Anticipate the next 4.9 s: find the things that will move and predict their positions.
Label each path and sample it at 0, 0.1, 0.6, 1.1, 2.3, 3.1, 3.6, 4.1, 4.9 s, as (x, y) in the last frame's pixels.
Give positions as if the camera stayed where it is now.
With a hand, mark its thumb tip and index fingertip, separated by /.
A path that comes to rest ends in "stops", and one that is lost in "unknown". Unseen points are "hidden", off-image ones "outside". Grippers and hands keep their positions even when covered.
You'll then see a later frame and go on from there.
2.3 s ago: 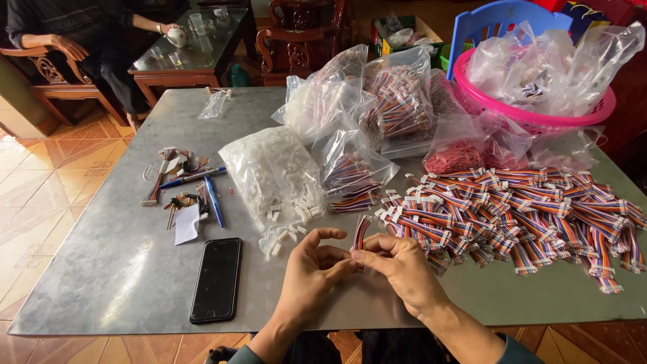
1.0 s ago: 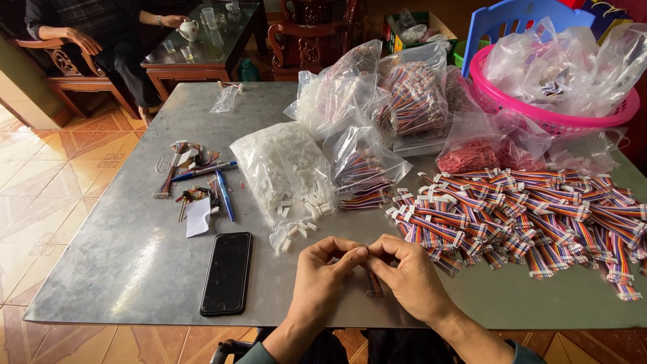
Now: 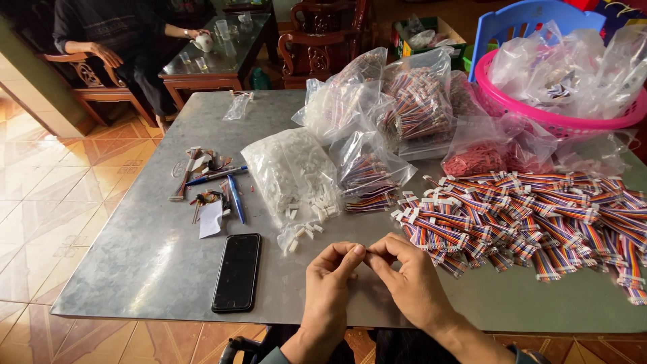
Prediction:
multicolored ribbon cable: (368, 257) (367, 257) (379, 247) (383, 243) (381, 247) stops
small white plastic connector: hidden hidden (315, 232) hidden (369, 244) stops
left hand: (361, 249)/(361, 253) (360, 249)/(359, 256) (318, 229)/(324, 229) (351, 229)/(353, 229) (364, 240)/(370, 235) (369, 251)/(375, 241) (368, 248)/(373, 241) stops
right hand: (368, 254)/(367, 265) (366, 253)/(365, 264) (375, 245)/(377, 258) (380, 243)/(383, 255) (381, 246)/(383, 256) (385, 251)/(387, 265) (380, 248)/(386, 261) (376, 252)/(382, 263) (375, 250)/(379, 259)

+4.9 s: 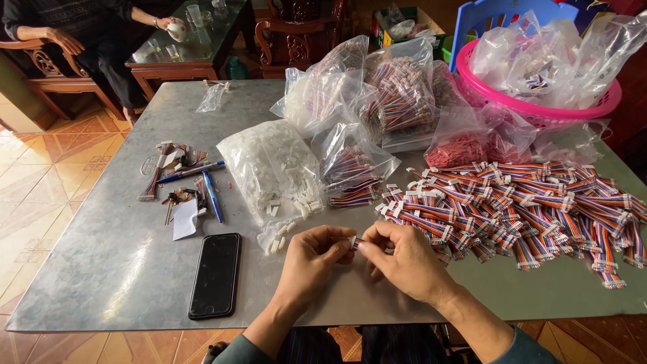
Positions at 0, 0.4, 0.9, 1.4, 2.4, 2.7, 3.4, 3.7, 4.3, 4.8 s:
multicolored ribbon cable: hidden hidden hidden hidden hidden hidden (345, 235) (356, 242) (366, 267) (364, 287)
left hand: (349, 242)/(356, 236) (348, 239)/(356, 229) (348, 235)/(353, 248) (349, 236)/(350, 251) (351, 234)/(352, 239) (349, 235)/(350, 241) (345, 252)/(351, 257) (359, 269)/(359, 273) (364, 284)/(361, 291) (353, 258)/(347, 263)
right hand: (360, 246)/(364, 255) (361, 248)/(365, 260) (357, 244)/(358, 256) (355, 243)/(356, 253) (382, 190)/(381, 181) (367, 198)/(364, 190) (353, 253)/(352, 253) (350, 258)/(347, 260) (355, 255)/(360, 264) (346, 268)/(349, 278)

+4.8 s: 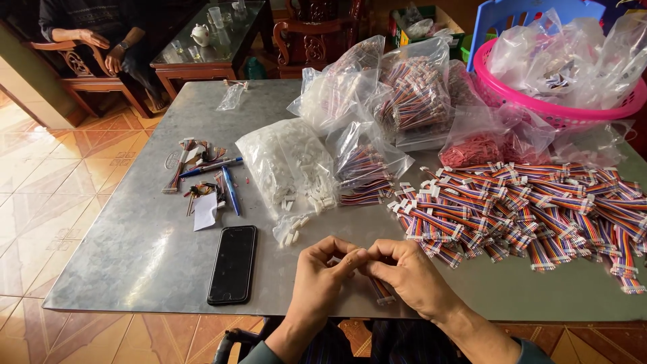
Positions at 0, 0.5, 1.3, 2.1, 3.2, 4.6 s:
multicolored ribbon cable: (376, 281) (384, 237) (380, 238) (376, 238) (377, 243) (373, 246)
left hand: (365, 253)/(360, 257) (309, 243)/(292, 233) (358, 241)/(360, 228) (356, 233)/(361, 227) (362, 238)/(368, 233) (360, 245)/(365, 238)
right hand: (358, 262)/(361, 273) (381, 235)/(377, 243) (377, 236)/(377, 248) (376, 238)/(371, 243) (377, 242)/(383, 259) (375, 244)/(380, 253)

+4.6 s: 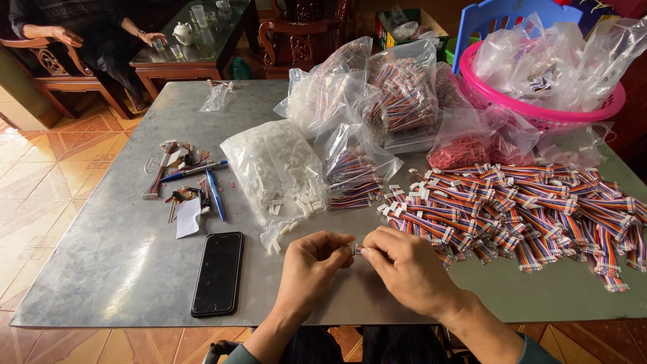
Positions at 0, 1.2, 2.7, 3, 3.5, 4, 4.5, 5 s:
multicolored ribbon cable: hidden hidden hidden hidden hidden (353, 188) (362, 210) (366, 236)
left hand: (349, 249)/(354, 242) (352, 248)/(357, 243) (347, 239)/(346, 256) (346, 235)/(347, 246) (352, 241)/(352, 244) (354, 242)/(354, 247) (351, 241)/(352, 245) (362, 262)/(358, 265)
right hand: (365, 248)/(370, 257) (360, 253)/(361, 265) (352, 248)/(353, 261) (356, 246)/(360, 256) (386, 180)/(368, 181) (357, 192)/(352, 188) (354, 197)/(363, 203) (360, 256)/(356, 257)

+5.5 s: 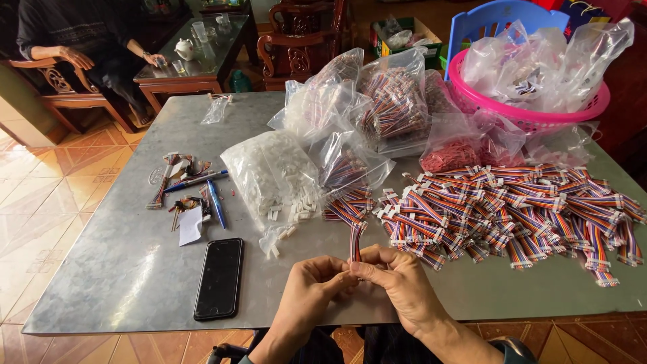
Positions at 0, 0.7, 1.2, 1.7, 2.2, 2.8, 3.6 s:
multicolored ribbon cable: (355, 249) (366, 268) (362, 288) (365, 290) (352, 263) (365, 248) (361, 244)
left hand: (357, 271)/(357, 278) (368, 289)/(368, 294) (352, 263)/(350, 265) (353, 261)/(354, 263) (342, 256)/(340, 266) (275, 249)/(278, 257) (345, 240)/(351, 235)
right hand: (350, 267)/(352, 271) (358, 255)/(363, 266) (346, 270)/(354, 283) (349, 270)/(356, 283) (348, 262)/(348, 271) (362, 248)/(366, 261) (361, 247)/(360, 253)

